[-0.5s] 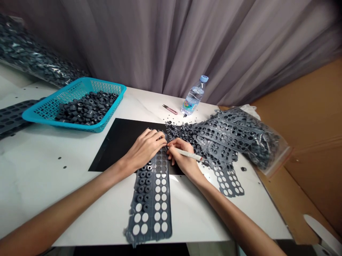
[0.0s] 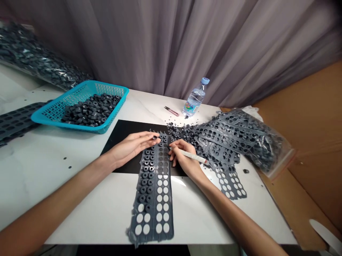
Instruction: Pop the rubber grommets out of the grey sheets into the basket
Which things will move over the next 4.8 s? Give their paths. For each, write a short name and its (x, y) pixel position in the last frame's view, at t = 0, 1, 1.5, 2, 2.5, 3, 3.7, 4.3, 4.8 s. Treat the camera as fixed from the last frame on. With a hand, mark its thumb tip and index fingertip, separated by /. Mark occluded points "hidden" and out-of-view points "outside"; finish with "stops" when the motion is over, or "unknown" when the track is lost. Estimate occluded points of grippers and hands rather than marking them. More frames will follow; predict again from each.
black rubber grommet: hidden hidden hidden hidden hidden (161, 133) (151, 136) (155, 138) (139, 120)
left hand: (153, 135)/(158, 133) (149, 132)/(156, 129) (118, 111)/(122, 108) (161, 143)/(164, 144) (161, 145)/(163, 144) (160, 134)/(162, 136) (150, 136)/(157, 135) (152, 139)/(161, 137) (137, 120)/(141, 118)

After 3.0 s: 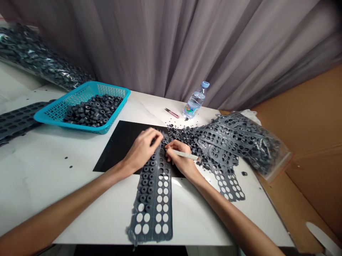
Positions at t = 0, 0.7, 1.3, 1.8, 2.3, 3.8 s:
black rubber grommet: (162, 134) (152, 138) (156, 139) (140, 122) hidden hidden
left hand: (160, 135)/(162, 138) (151, 137)/(157, 136) (153, 140)/(162, 138) (138, 121)/(143, 119) (125, 111)/(126, 104) (159, 134)/(165, 135)
right hand: (168, 148)/(167, 150) (171, 143)/(170, 145) (170, 143)/(170, 146) (170, 143)/(169, 146) (173, 144)/(172, 144) (173, 141)/(172, 144)

